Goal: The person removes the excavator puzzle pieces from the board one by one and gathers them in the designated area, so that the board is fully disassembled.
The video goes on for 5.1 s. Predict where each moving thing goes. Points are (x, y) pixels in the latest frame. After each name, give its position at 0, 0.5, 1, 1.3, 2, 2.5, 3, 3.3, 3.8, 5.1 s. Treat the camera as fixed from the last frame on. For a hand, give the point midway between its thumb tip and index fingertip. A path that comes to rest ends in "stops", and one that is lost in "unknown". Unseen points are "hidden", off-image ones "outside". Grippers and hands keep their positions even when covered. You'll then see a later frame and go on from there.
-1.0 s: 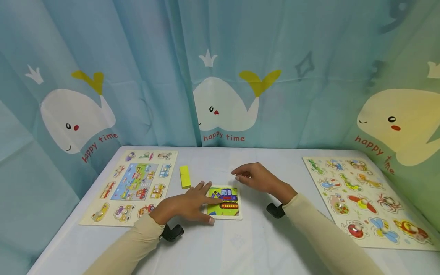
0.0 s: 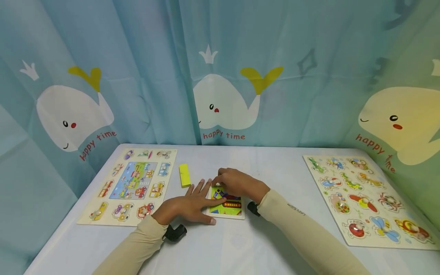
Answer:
green corner puzzle piece with excavator arm: (217, 190) (217, 189) (217, 190) (216, 189) (235, 175) (247, 179) (253, 183) (252, 182) (254, 183) hidden
right hand: (225, 188) (224, 187) (221, 187) (223, 188) (240, 172) (254, 174) (260, 179) (260, 179) (260, 176) (231, 189)

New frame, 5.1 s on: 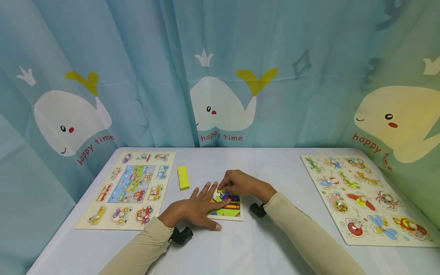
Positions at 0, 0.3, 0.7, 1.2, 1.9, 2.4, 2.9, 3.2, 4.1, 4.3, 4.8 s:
green and blue puzzle piece with cab window: (223, 192) (223, 191) (223, 191) (226, 189) (238, 182) (252, 181) (264, 182) stops
right hand: (229, 191) (230, 192) (228, 193) (232, 184) (246, 176) (261, 176) (271, 176) (271, 178) (266, 175) (259, 176) (246, 186)

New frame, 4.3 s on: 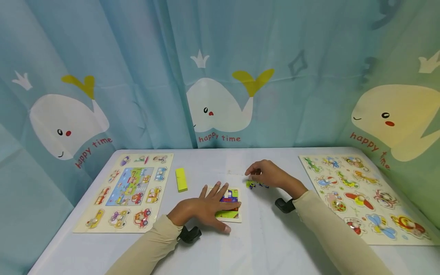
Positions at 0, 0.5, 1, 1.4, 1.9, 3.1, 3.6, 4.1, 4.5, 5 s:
green and blue corner puzzle piece: (234, 193) (234, 193) (234, 193) (233, 193) (233, 193) (253, 185) (269, 182) (277, 185) stops
right hand: (257, 177) (244, 187) (241, 193) (240, 196) (240, 191) (260, 178) (276, 176) (283, 180) stops

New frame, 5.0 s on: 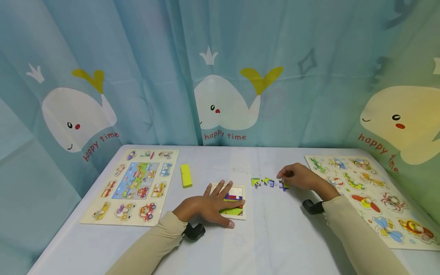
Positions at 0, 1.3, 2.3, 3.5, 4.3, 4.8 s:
green puzzle piece with orange bucket: hidden (217, 199) (217, 199) (217, 197) (219, 196) (226, 189)
left hand: (247, 213) (234, 216) (233, 215) unknown
right hand: (289, 179) (249, 175) (229, 191) (227, 195) (228, 190) (236, 184)

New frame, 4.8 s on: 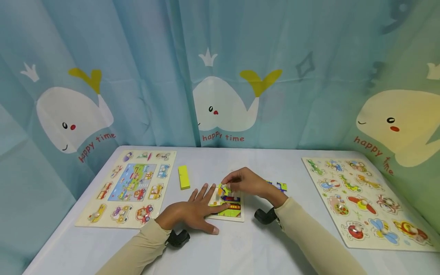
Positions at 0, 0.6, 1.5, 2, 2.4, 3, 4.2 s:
green puzzle piece with orange bucket: (224, 191) (241, 187) (255, 196) stops
right hand: (234, 185) (253, 183) (265, 192) (261, 186) (247, 185) (236, 189) (235, 190)

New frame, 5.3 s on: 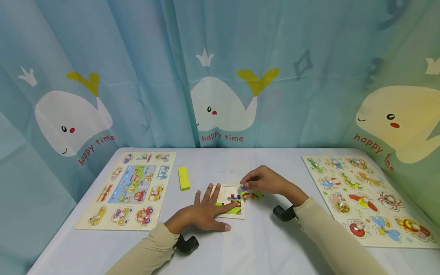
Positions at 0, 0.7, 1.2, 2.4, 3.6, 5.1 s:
blue and red center puzzle piece: (245, 192) (262, 193) (270, 196) stops
puzzle piece with red body and track: (236, 199) (236, 199) (236, 199) (236, 199) (235, 200) (260, 191)
right hand: (253, 185) (270, 184) (275, 188) (260, 185) (242, 195) (268, 187)

